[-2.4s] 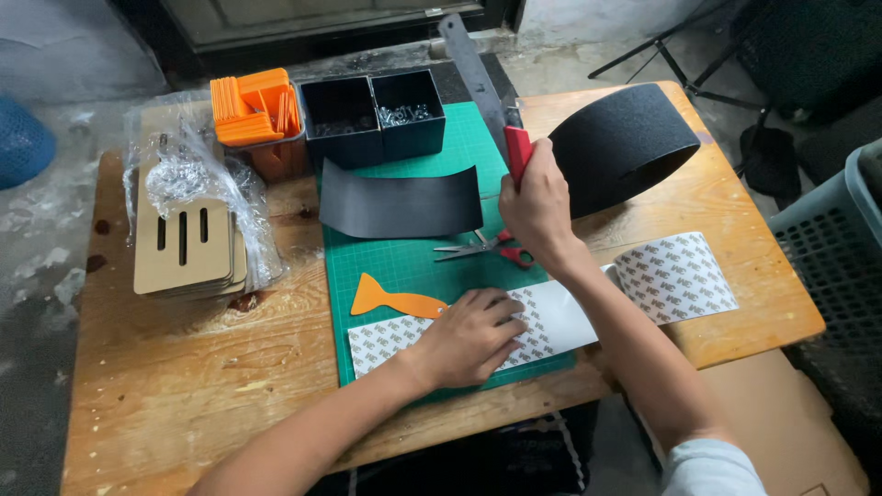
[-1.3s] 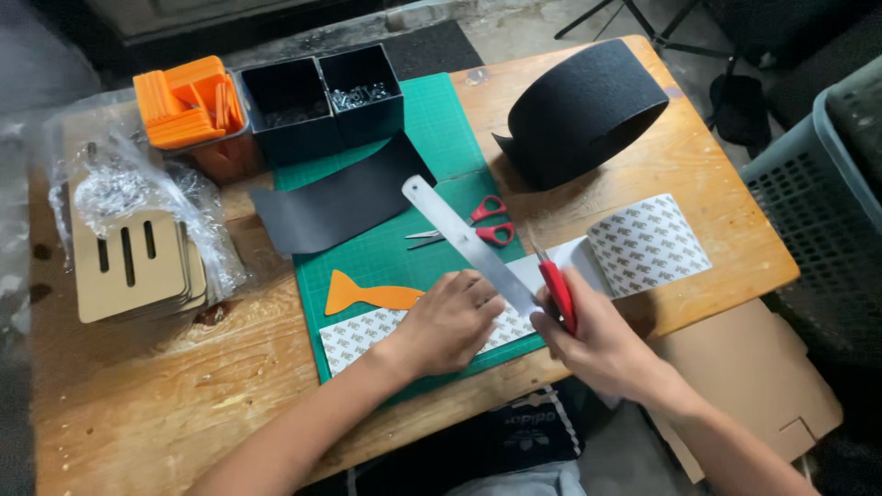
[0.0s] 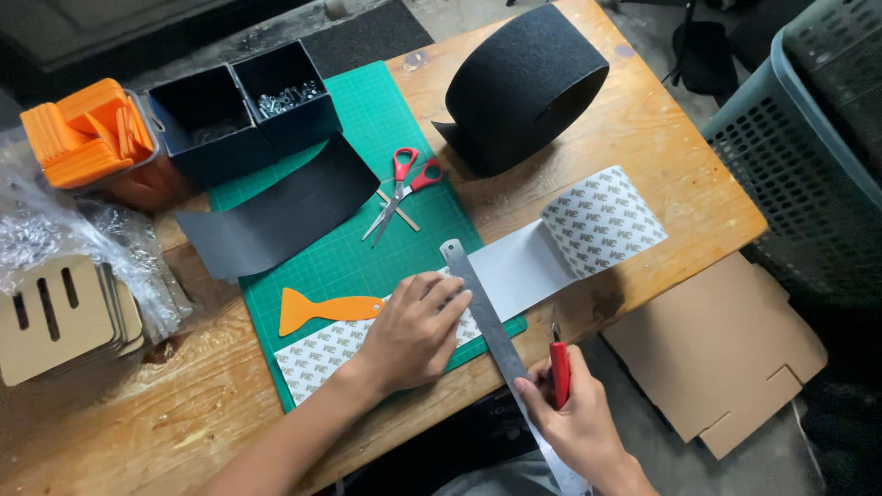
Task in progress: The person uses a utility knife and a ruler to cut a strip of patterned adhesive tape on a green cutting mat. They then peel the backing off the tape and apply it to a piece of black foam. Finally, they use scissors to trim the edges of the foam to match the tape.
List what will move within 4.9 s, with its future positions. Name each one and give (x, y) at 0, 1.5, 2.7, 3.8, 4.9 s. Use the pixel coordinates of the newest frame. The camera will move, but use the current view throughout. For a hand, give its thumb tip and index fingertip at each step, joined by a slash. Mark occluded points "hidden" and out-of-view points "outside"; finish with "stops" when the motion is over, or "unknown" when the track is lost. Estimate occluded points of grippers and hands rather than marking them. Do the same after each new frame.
red utility knife: (560, 369) (557, 389) (675, 234) (655, 265) (530, 370)
right hand: (518, 380)/(539, 379) (515, 388)/(542, 396) (599, 239)/(662, 213) (588, 255)/(657, 249) (509, 376)/(521, 366)

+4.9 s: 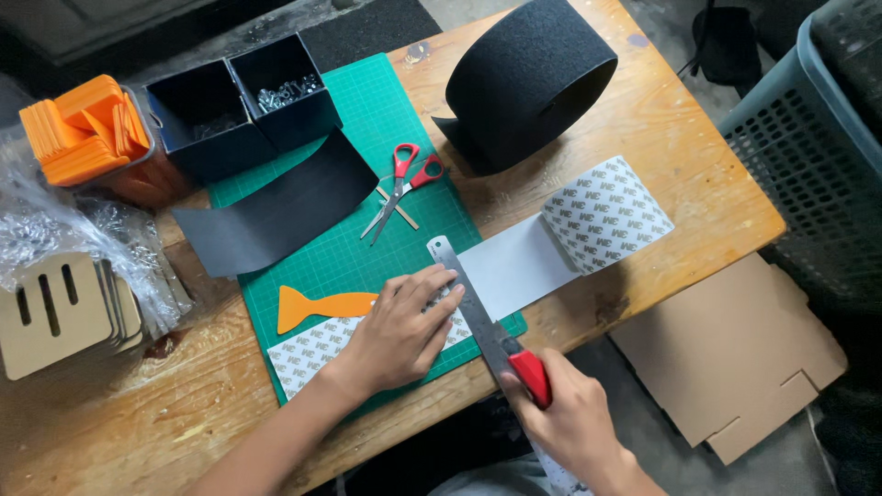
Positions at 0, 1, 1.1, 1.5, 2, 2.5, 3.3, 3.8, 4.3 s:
steel ruler: (499, 362) (499, 361) (498, 362) (499, 361) (500, 361) (502, 365) (480, 369) (485, 374) (488, 385)
red utility knife: (528, 372) (546, 387) (546, 388) (548, 386) (549, 385) (535, 312) (465, 285) (503, 355) (474, 291)
right hand: (506, 377)/(519, 367) (511, 392)/(520, 392) (510, 393)/(520, 392) (512, 390)/(521, 390) (512, 391)/(520, 389) (535, 342)/(532, 310) (484, 336)/(483, 281) (531, 414)/(521, 357) (494, 330)/(489, 272)

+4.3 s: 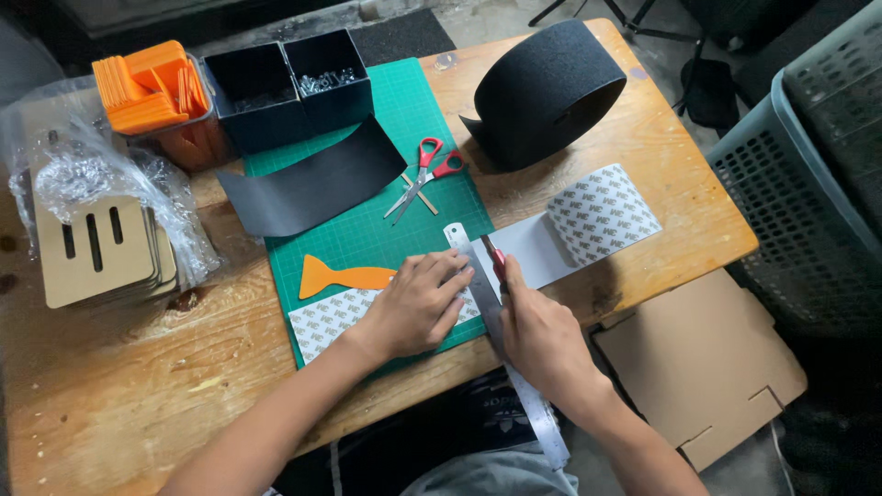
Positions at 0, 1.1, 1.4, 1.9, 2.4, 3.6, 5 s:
steel ruler: (504, 347) (508, 344) (508, 334) (469, 201) (437, 113) (458, 146) (458, 146)
red utility knife: (498, 265) (530, 354) (546, 365) (490, 226) (443, 137) (481, 169) (481, 169)
roll of white patterned tape: (602, 215) (602, 215) (602, 215) (602, 215) (602, 215) (563, 231) (488, 14)
strip of patterned adhesive tape: (369, 307) (373, 304) (383, 313) (365, 340) (326, 351) (299, 347) (297, 346)
left hand: (462, 302)/(476, 271) (464, 305)/(452, 295) (452, 318)/(446, 289) (414, 420)/(406, 354) (374, 417)/(364, 366) (367, 375)/(350, 346) (341, 375)/(328, 341)
right hand: (507, 307)/(507, 255) (517, 382)/(546, 365) (543, 389)/(540, 362) (479, 253)/(508, 248) (461, 156)/(462, 155) (563, 258)/(566, 242) (461, 16)/(508, 4)

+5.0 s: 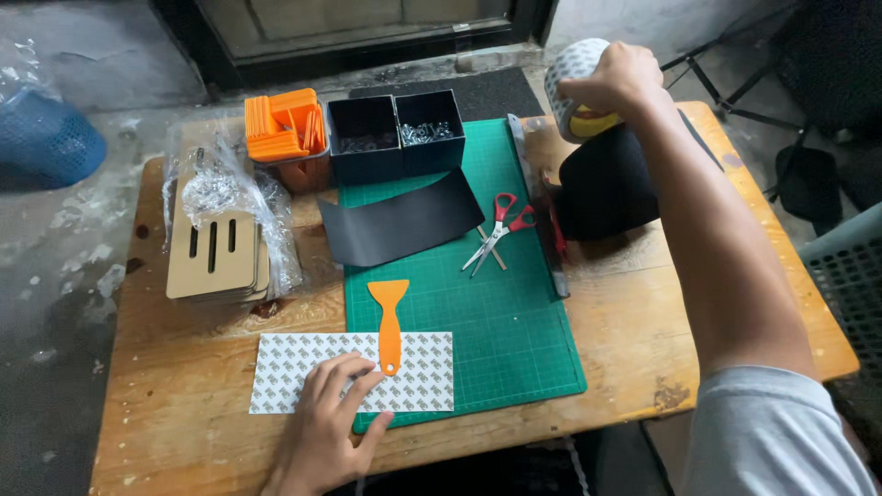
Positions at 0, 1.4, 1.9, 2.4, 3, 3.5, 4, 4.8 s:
roll of white patterned tape: (584, 88) (593, 125) stops
strip of patterned adhesive tape: (353, 371) (441, 371) (462, 370) (450, 368) (511, 339) (459, 352) (420, 397) (425, 399)
orange plastic scraper: (389, 321) (372, 307) (381, 323) (381, 323) (343, 297) (343, 308) stops
left hand: (391, 410)/(384, 375) (396, 366)/(403, 337) (491, 376)/(488, 327) (497, 359)/(490, 329) (398, 329)/(404, 314) (489, 354)/(480, 301) (509, 385)/(495, 358) (509, 387)/(503, 364)
right hand: (559, 88)/(606, 81) (519, 386)/(510, 338) (543, 381)/(552, 334) (524, 356)/(546, 335) (614, 336)/(620, 330) (554, 366)/(557, 349) (522, 408)/(520, 408) (511, 412)/(512, 413)

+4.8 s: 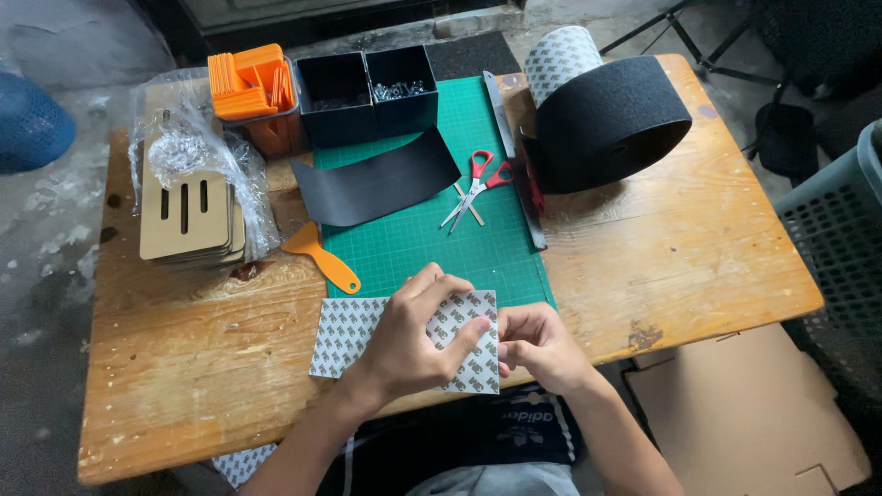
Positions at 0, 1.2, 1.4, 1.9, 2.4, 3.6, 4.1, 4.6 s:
strip of patterned adhesive tape: (404, 340) (397, 343) (397, 339) (389, 341) (392, 340) (394, 331) (394, 332) (468, 346)
left hand: (483, 320)/(477, 301) (477, 325)/(475, 301) (473, 327)/(454, 314) (478, 368)/(456, 378) (477, 361)/(469, 370) (477, 361)/(467, 372) (480, 365)/(464, 369) (384, 351)/(374, 357)
right hand: (489, 352)/(491, 354) (483, 355)/(488, 359) (478, 355)/(491, 361) (467, 360)/(482, 366) (484, 353)/(485, 361) (478, 362)/(483, 367) (498, 368)/(490, 367) (548, 346)/(555, 355)

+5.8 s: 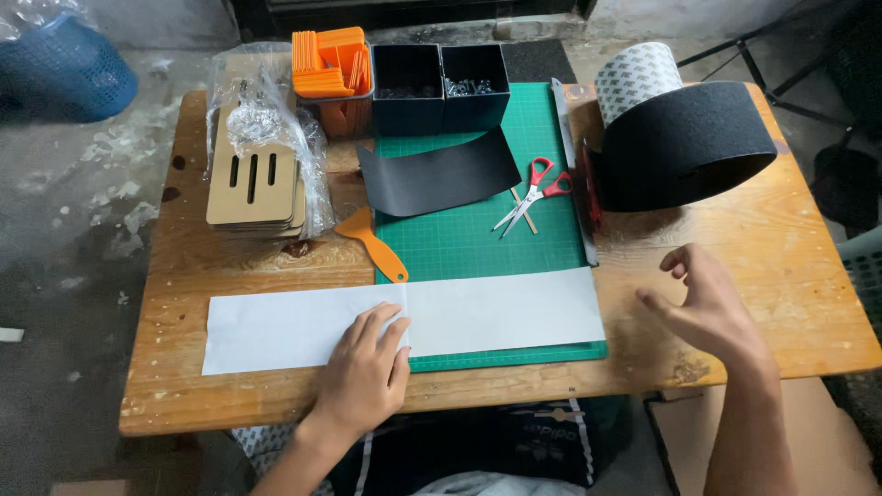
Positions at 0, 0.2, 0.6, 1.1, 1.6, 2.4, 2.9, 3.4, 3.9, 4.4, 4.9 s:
black foam sheet: (440, 175) (440, 175) (433, 174) (533, 224) (519, 293) (540, 310) (565, 295) (523, 319) (536, 323) (513, 327) (509, 326)
left hand: (405, 350)/(409, 322) (405, 346)/(411, 321) (408, 338)/(420, 322) (381, 271)/(435, 278) (418, 308)/(398, 334) (413, 319)/(398, 338) (384, 331)/(396, 329) (421, 318)/(396, 334) (402, 328)/(408, 318) (388, 340)/(402, 313) (388, 339)/(402, 314)
right hand: (644, 293)/(664, 272) (600, 240)/(610, 243) (494, 136)/(495, 137) (660, 249)/(647, 226) (620, 298)/(620, 247) (619, 296)/(640, 303) (649, 290)/(664, 296) (624, 302)/(623, 294) (622, 309)/(619, 316) (596, 311)/(603, 324) (590, 312)/(586, 316)

